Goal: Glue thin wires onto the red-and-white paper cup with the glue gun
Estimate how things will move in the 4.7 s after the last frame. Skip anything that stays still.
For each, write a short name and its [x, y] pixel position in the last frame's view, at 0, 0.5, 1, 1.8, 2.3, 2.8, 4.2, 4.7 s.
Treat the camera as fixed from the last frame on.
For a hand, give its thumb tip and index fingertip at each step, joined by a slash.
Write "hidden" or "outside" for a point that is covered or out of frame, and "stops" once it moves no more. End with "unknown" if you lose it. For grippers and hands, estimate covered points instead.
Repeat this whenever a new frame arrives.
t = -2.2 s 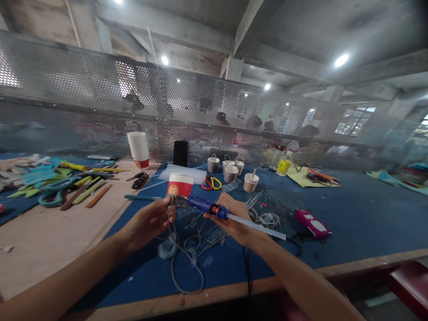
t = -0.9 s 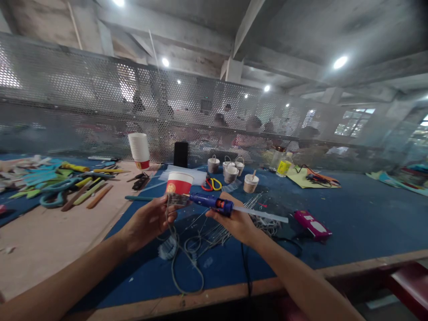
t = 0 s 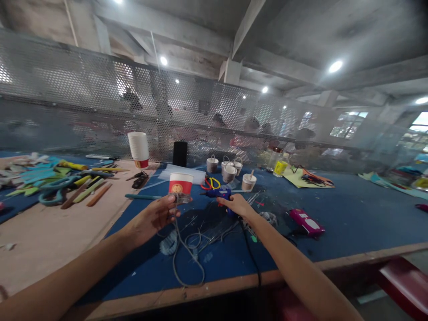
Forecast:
red-and-white paper cup: [181, 188] [181, 189] [179, 190] [181, 190] [183, 190] [185, 193] [190, 193] [189, 194]
blue hot glue gun: [221, 193] [218, 203] [226, 200] stops
thin grey wire strand: [187, 250] [187, 249] [186, 247] [207, 241] stops
left hand: [176, 199]/[180, 199] [178, 200]/[182, 199] [182, 202]/[180, 197] [181, 200]/[185, 197] [179, 201]/[185, 200] [180, 204]/[186, 202] [184, 203]/[192, 201] [189, 208]/[193, 201]
right hand: [216, 199]/[227, 208] [220, 200]/[230, 202] [178, 224]/[179, 207] [197, 202]/[199, 206] [199, 200]/[202, 205] [200, 201]/[204, 206] [199, 202]/[202, 205] [196, 205]/[199, 207]

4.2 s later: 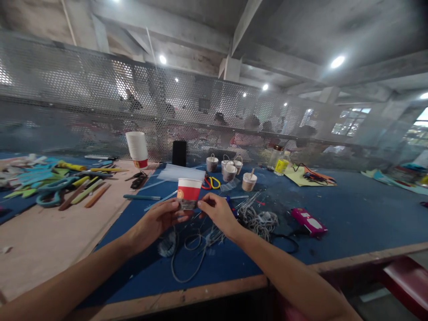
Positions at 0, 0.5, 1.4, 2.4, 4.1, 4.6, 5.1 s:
red-and-white paper cup: [189, 193] [188, 195] [186, 192] [178, 188] [180, 188] [181, 189] [183, 190]
blue hot glue gun: [227, 202] [227, 202] [227, 202] [215, 203] [215, 195] [212, 200] [209, 204]
thin grey wire strand: [205, 243] [205, 245] [205, 246] [194, 240] [190, 241] stops
left hand: [182, 204]/[191, 201] [188, 209]/[192, 201] [184, 206]/[185, 199] [177, 202]/[177, 197] [179, 202]/[175, 197] [181, 204]/[179, 199] [182, 205]/[181, 199]
right hand: [198, 202]/[201, 206] [195, 205]/[198, 208] [195, 205]/[196, 206] [219, 201]/[225, 200] [209, 206]/[214, 215] unknown

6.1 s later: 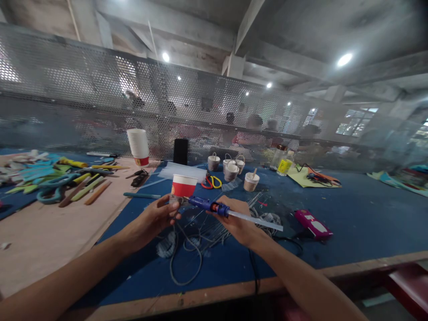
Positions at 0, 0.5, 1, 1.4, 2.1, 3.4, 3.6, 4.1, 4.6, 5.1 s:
blue hot glue gun: [209, 207] [211, 205] [212, 204] [212, 204] [221, 189] [222, 205] stops
thin grey wire strand: [190, 243] [190, 243] [190, 242] [189, 242] [190, 242] [184, 246] [196, 242] [200, 243] stops
left hand: [182, 205]/[182, 200] [181, 205]/[181, 198] [180, 202]/[179, 200] [180, 204]/[177, 200] [177, 201]/[177, 198] [180, 201]/[181, 193] [180, 201]/[181, 194] [179, 201]/[186, 193] [179, 202]/[188, 193] [179, 204]/[188, 198]
right hand: [211, 212]/[217, 210] [213, 211]/[218, 209] [214, 210]/[219, 208] [215, 209]/[220, 209] [215, 198]/[220, 203] [175, 223]/[178, 218] [191, 206]/[190, 213] [201, 194]/[196, 203] [201, 195]/[199, 206] [200, 198]/[199, 209]

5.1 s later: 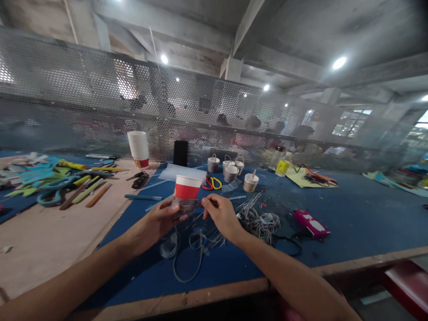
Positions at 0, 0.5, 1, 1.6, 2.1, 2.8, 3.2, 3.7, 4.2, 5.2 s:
red-and-white paper cup: [187, 192] [189, 194] [190, 193] [189, 195] [189, 195] [180, 188] [179, 187] [180, 189] stops
blue hot glue gun: [224, 205] [224, 205] [224, 205] [224, 205] [224, 205] [224, 205] [224, 205] [217, 205] [219, 184] [214, 203]
thin grey wire strand: [202, 243] [201, 245] [201, 244] [201, 245] [201, 246] [200, 244] [191, 240] [187, 246] stops
right hand: [202, 199]/[201, 210] [201, 201]/[203, 213] [201, 200]/[203, 210] [198, 204]/[199, 214] [198, 203]/[199, 215] [189, 216]/[190, 215] [187, 220]/[190, 218] [222, 206]/[229, 207] [223, 189]/[226, 194] [208, 215]/[213, 212]

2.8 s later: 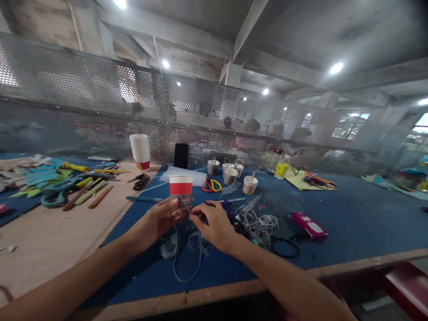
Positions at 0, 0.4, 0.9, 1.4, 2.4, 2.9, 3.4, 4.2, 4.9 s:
blue hot glue gun: [226, 206] [226, 206] [218, 206] [219, 185] [213, 205] [208, 208] stops
thin grey wire strand: [200, 244] [191, 241] [188, 246] stops
left hand: [180, 202]/[188, 198] [179, 201]/[185, 199] [180, 200]/[186, 200] [181, 201]/[184, 199] [184, 203]/[184, 202] stops
right hand: [190, 217]/[191, 216] [187, 220]/[191, 219] [221, 208]/[229, 209] [223, 190]/[225, 196] [208, 215]/[213, 213] [207, 219]/[212, 214] stops

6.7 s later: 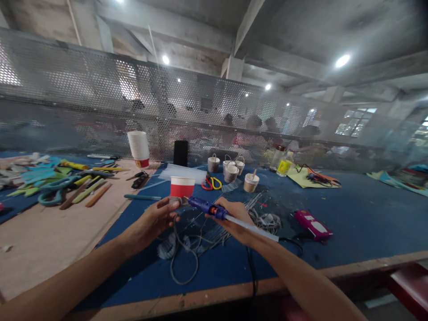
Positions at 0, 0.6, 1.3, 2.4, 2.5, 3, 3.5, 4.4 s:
red-and-white paper cup: [182, 191] [182, 191] [180, 190] [180, 189] [179, 189] [177, 187] [180, 190] [193, 190]
blue hot glue gun: [207, 208] [208, 208] [209, 207] [212, 203] [217, 197] [224, 188] [215, 205] hidden
thin grey wire strand: [185, 247] [185, 247] [185, 247] [185, 246] [185, 246] [185, 245] [186, 247] [202, 240]
left hand: [183, 203]/[183, 203] [182, 203]/[184, 201] [181, 201]/[183, 201] [179, 202]/[183, 199] [179, 201]/[184, 198] [178, 198]/[182, 196] [182, 203]/[182, 198] [195, 201]/[197, 196]
right hand: [210, 218]/[214, 214] [212, 216]/[216, 214] [212, 216]/[216, 213] [211, 213]/[217, 210] [212, 208]/[218, 208] [220, 195]/[223, 201] [216, 205]/[223, 205] [206, 195]/[204, 202]

